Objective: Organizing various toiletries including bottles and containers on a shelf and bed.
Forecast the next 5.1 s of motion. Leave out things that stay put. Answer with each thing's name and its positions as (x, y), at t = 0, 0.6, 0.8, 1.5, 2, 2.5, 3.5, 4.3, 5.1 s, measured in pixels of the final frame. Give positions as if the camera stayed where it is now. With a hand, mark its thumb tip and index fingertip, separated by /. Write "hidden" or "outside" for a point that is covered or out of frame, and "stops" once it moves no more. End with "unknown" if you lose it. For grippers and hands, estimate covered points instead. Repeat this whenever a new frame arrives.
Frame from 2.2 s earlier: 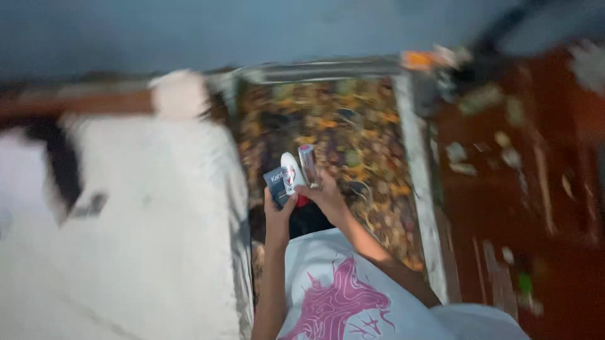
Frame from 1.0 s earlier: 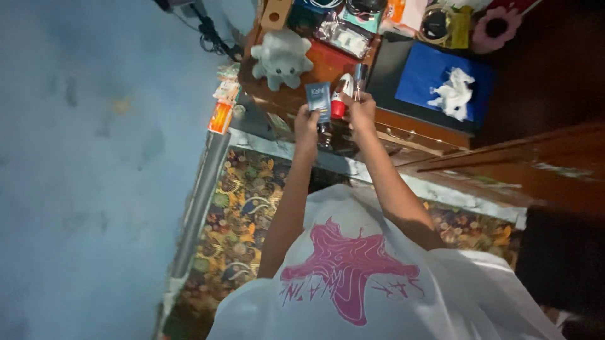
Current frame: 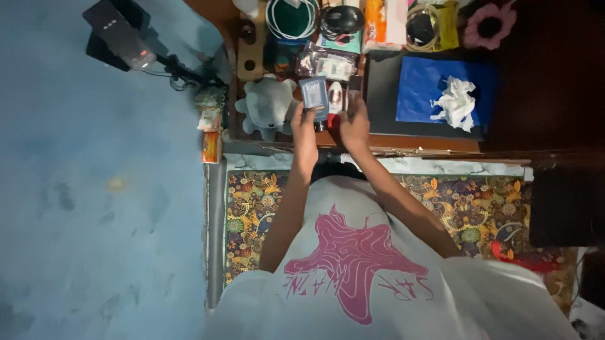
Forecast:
blue Kahf face wash tube: (315, 97) (325, 94) (333, 95) (392, 115) (379, 111) (380, 112) (387, 90) (392, 95) (397, 109)
clear perfume bottle with silver cap: (354, 94) (362, 98) (366, 99) (385, 108) stops
crumpled white tissue: (456, 102) (456, 102) (456, 102) (420, 93) (398, 86) (403, 89) (404, 99) (415, 104) (424, 104)
left hand: (313, 108)/(312, 99) (321, 106)/(321, 97) (330, 107)/(331, 99) (389, 106)/(388, 92) (373, 103)/(376, 86) (370, 99)/(374, 86) (371, 88)/(375, 77) (381, 96)/(369, 79) (392, 112)/(387, 100)
right hand: (345, 112)/(360, 96) (339, 120)/(358, 97) (355, 116)/(368, 96) (424, 109)/(433, 90) (394, 95)/(413, 71) (401, 95)/(404, 82) (394, 104)/(397, 89) (395, 93)/(391, 89) (403, 104)/(405, 99)

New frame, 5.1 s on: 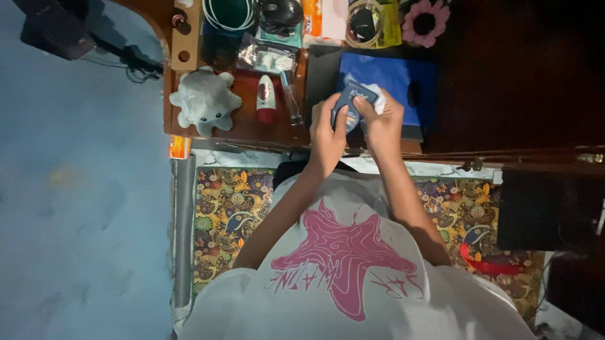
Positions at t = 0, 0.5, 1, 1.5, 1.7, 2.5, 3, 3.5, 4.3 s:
blue Kahf face wash tube: (351, 104) (344, 86) (310, 86) (346, 88) (344, 91) (301, 73) (337, 77) (354, 86) (334, 77)
crumpled white tissue: (375, 97) (317, 103) (352, 81) (371, 93) (368, 89) (341, 92) (360, 88) (379, 84) (348, 78)
left hand: (346, 108)/(340, 95) (326, 109)/(329, 98) (316, 91)/(318, 76) (351, 96)/(354, 85) (351, 93)/(353, 76) (315, 88)/(309, 76) (342, 93)/(340, 80) (345, 95)/(342, 74) (327, 90)/(322, 68)
right hand: (357, 99)/(359, 94) (335, 115)/(329, 89) (357, 91)/(357, 76) (369, 88)/(359, 82) (365, 92)/(356, 84) (337, 93)/(338, 86) (356, 82)/(350, 70) (375, 70)/(358, 73) (346, 75)/(342, 68)

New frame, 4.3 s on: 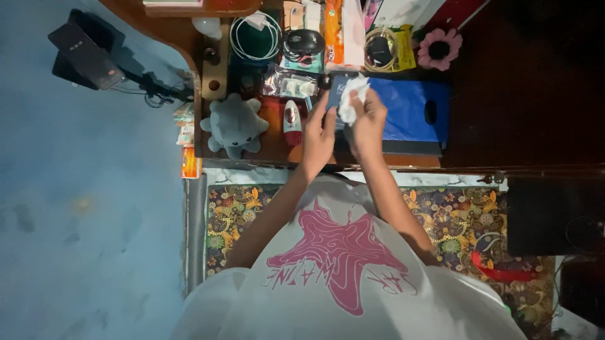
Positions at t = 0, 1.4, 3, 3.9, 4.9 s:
blue Kahf face wash tube: (339, 98) (314, 106) outside outside hidden
clear perfume bottle with silver cap: (310, 107) (310, 107) (310, 107) (310, 107) (292, 103)
crumpled white tissue: (353, 98) (374, 121) (373, 115) stops
left hand: (333, 110)/(329, 90) (296, 102)/(296, 97) outside outside (300, 117)/(302, 106)
right hand: (350, 96)/(347, 90) (370, 115)/(381, 112) outside outside (306, 116)/(311, 111)

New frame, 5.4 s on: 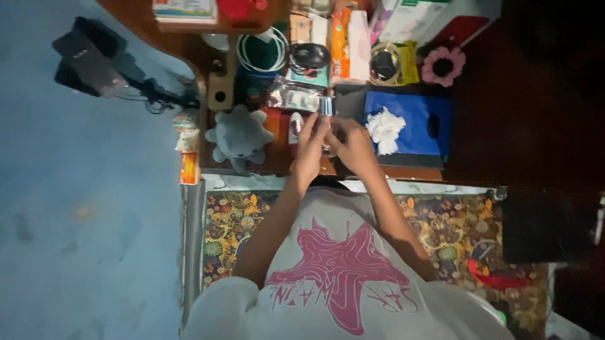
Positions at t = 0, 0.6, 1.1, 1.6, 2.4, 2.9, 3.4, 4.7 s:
clear perfume bottle with silver cap: (326, 121) (343, 130) (342, 113) (353, 124) (332, 139) (333, 125) (347, 110) (322, 141)
crumpled white tissue: (385, 129) (387, 119) (347, 110) (364, 115) (347, 146) (350, 136) (357, 121) hidden
left hand: (323, 119)/(324, 114) (339, 120)/(346, 112) (337, 118)/(340, 101) (347, 117)/(348, 92) (326, 126)/(324, 107) (318, 108)/(322, 97) (334, 116)/(343, 104) (314, 125)/(331, 137)
right hand: (331, 129)/(335, 118) (393, 124)/(396, 110) (351, 119)/(357, 98) (368, 113)/(350, 123) (345, 152)/(335, 139) (350, 145)/(340, 134) (352, 129)/(349, 117) (362, 117)/(377, 95)

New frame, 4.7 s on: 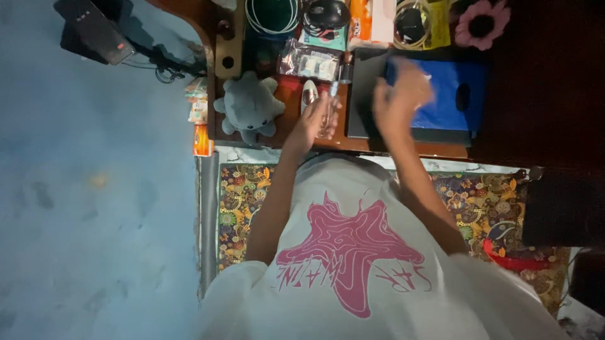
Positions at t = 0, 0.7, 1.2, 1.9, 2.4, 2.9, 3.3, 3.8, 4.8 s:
white roll-on deodorant with red cap: (308, 97) (308, 97) (308, 97) (308, 97) (308, 97) (308, 97) (308, 97) (308, 97) (328, 94)
clear perfume bottle with silver cap: (330, 110) (327, 95) (328, 80) outside hidden outside outside hidden hidden
crumpled white tissue: hidden (390, 85) (390, 85) (390, 85) (390, 85) (390, 85) (390, 85) (390, 85) (345, 83)
left hand: (322, 92)/(340, 106) (318, 92)/(331, 88) (324, 83)/(332, 75) outside unknown
right hand: (377, 84)/(396, 58) (340, 52)/(339, 41) (335, 59)/(332, 48) outside unknown

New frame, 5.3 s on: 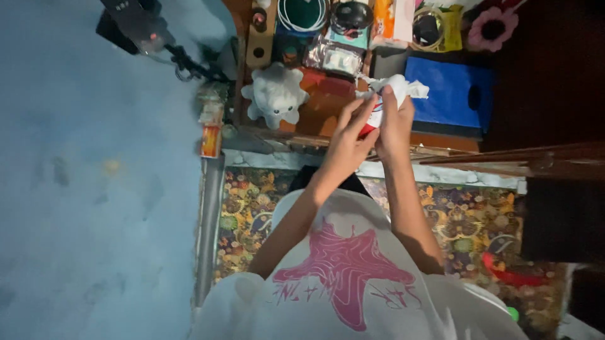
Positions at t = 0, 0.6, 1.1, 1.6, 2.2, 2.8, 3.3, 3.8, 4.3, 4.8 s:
white roll-on deodorant with red cap: (376, 112) (383, 136) (353, 77) (330, 36) (341, 96) (330, 87) (324, 30) hidden outside outside
crumpled white tissue: (401, 89) (410, 95) (387, 54) (367, 74) (373, 87) (376, 84) (383, 64) stops
left hand: (375, 133)/(371, 97) (365, 136)/(380, 130) (348, 105)/(344, 75) (340, 68)/(315, 37) (357, 108)/(331, 81) (349, 100)/(320, 78) (331, 53)/(305, 19) unknown
right hand: (387, 93)/(380, 95) (420, 94)/(402, 107) (384, 56)/(366, 54) (366, 65)/(352, 61) (362, 79)/(351, 85) (366, 93)/(381, 81) (336, 48)/(339, 25) outside outside outside

